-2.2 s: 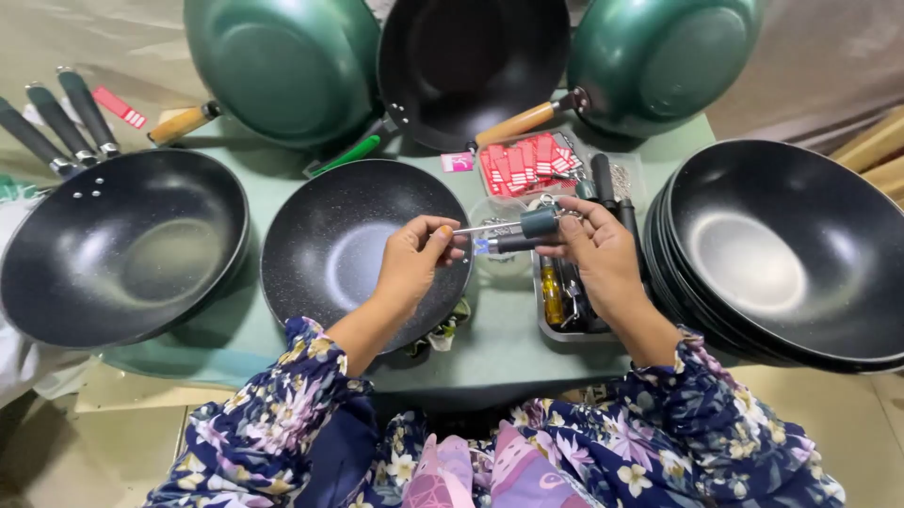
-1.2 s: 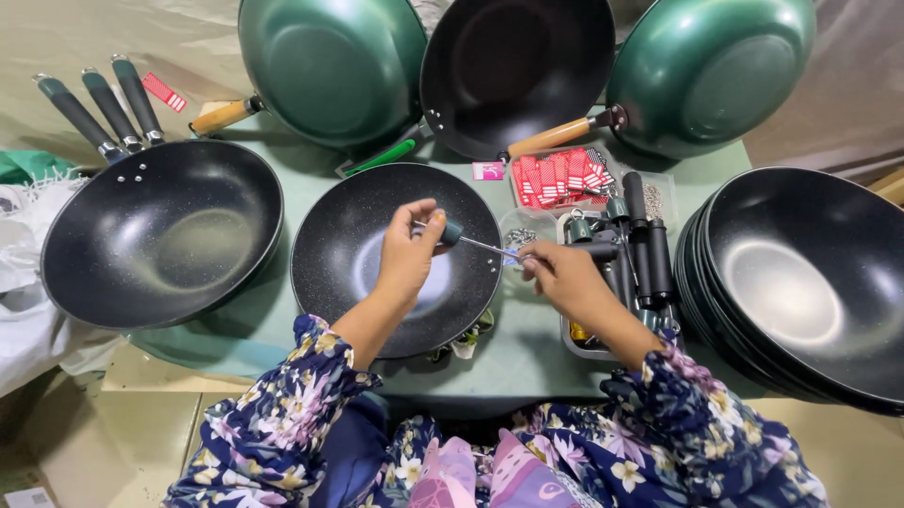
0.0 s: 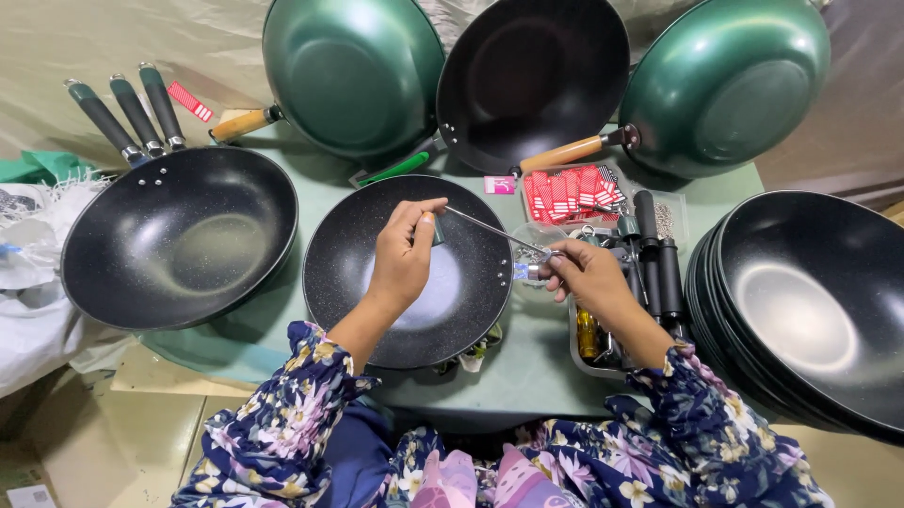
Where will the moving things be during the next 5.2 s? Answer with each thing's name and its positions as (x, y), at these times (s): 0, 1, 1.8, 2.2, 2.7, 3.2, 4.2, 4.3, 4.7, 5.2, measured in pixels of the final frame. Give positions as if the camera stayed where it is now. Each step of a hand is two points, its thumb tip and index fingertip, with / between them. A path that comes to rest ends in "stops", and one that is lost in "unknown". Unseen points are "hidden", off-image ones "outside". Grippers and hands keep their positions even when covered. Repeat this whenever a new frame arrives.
metal rod with hanging ring: (499, 231) (520, 238) (494, 240) (500, 242) (498, 239) (486, 225) (486, 234) (489, 242) (473, 232) (521, 236)
dark green handle end cap: (434, 230) (453, 261) (431, 251) (444, 245) (443, 241) (425, 224) (423, 211) (437, 218) (503, 245) (558, 242)
left hand: (425, 216)/(446, 202) (447, 247)/(463, 238) (448, 221)/(466, 195) (460, 229)/(478, 201) (459, 229)/(476, 200) (417, 211)/(430, 192) (417, 200)/(405, 184) (436, 212)/(410, 187) (458, 223)/(474, 220) (513, 234)/(523, 231)
right hand: (554, 259)/(540, 254) (571, 230)/(568, 224) (518, 281)/(515, 274) (521, 277)/(517, 269) (525, 274)/(520, 265) (541, 247)/(538, 241) (541, 251)/(537, 246) (535, 257)/(530, 252) (533, 252)/(529, 247) (583, 235)/(575, 239)

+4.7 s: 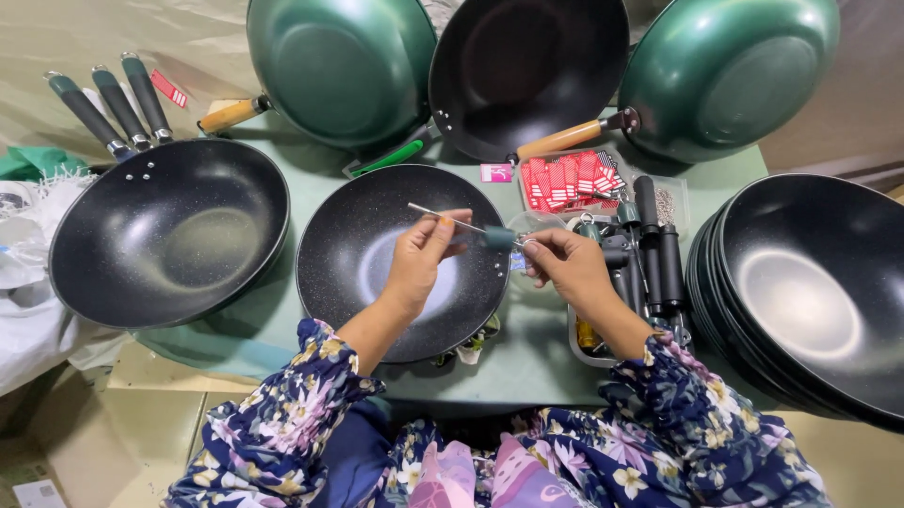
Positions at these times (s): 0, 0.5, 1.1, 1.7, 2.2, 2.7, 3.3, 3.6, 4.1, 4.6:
metal rod with hanging ring: (466, 226) (515, 230) (679, 239) (692, 250) (659, 250) (655, 257) hidden hidden hidden hidden
dark green handle end cap: (497, 238) (554, 236) (730, 234) (736, 242) (643, 254) (633, 260) (629, 262) (624, 262) stops
black tubular handle grip: (614, 258) (614, 258) (584, 262) (578, 263) (579, 261) (577, 258) stops
left hand: (450, 218)/(467, 214) (506, 228)/(518, 225) (559, 280)/(550, 238) (541, 278)/(543, 260) (544, 276)/(542, 257) (540, 273)/(540, 255) stops
right hand: (528, 245)/(524, 240) (579, 228)/(571, 232) (734, 219)/(767, 215) (733, 226)/(761, 221) (638, 244)/(660, 238) (627, 249)/(646, 247) (616, 279)/(625, 244) (621, 278)/(623, 249) (616, 271)/(618, 247) (614, 275)/(617, 243)

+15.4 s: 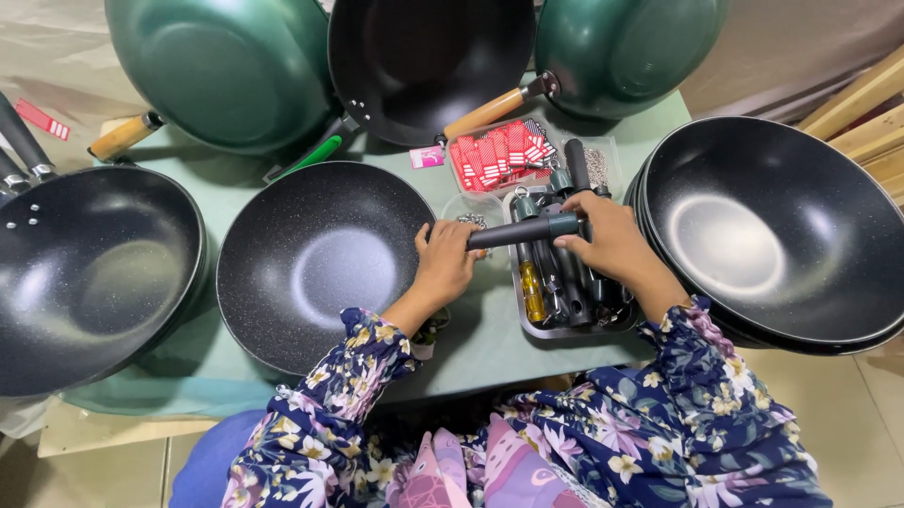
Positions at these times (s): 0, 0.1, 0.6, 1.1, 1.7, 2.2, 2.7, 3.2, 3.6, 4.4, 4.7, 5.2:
left hand: (478, 252)/(476, 231) (477, 252)/(476, 231) (477, 253)/(476, 231) (456, 252)/(455, 225) (457, 256)/(455, 237) stops
right hand: (556, 242)/(563, 208) (558, 238)/(562, 211) (558, 237)/(564, 208) (557, 232)/(566, 214) (561, 233)/(565, 212) (559, 230)/(565, 216) (586, 214)/(580, 206) (593, 211)/(586, 203) stops

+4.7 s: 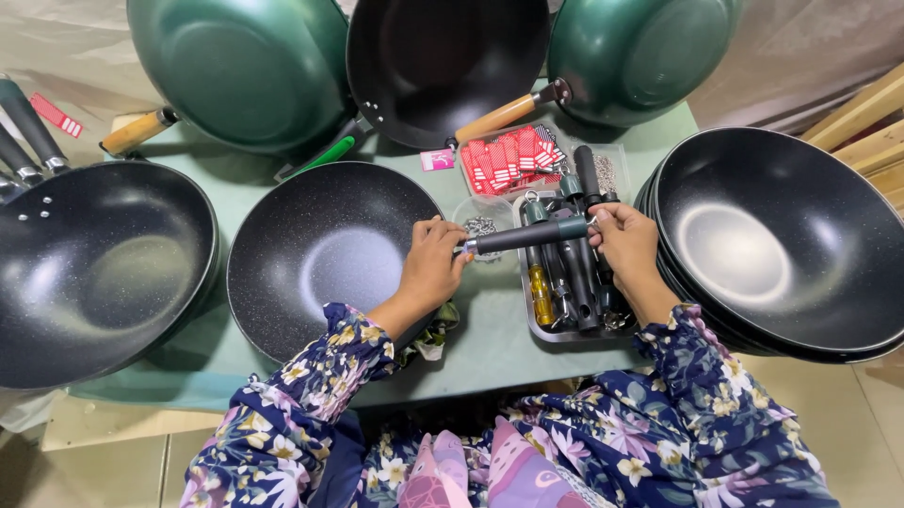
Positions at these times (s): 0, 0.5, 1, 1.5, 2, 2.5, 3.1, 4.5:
right hand: (602, 213)/(590, 209) (600, 213)/(590, 209) (601, 214)/(590, 210) (601, 215)/(591, 212) (597, 215)/(586, 213) (591, 225)/(592, 218) (599, 234)/(581, 213) (591, 219)/(592, 214)

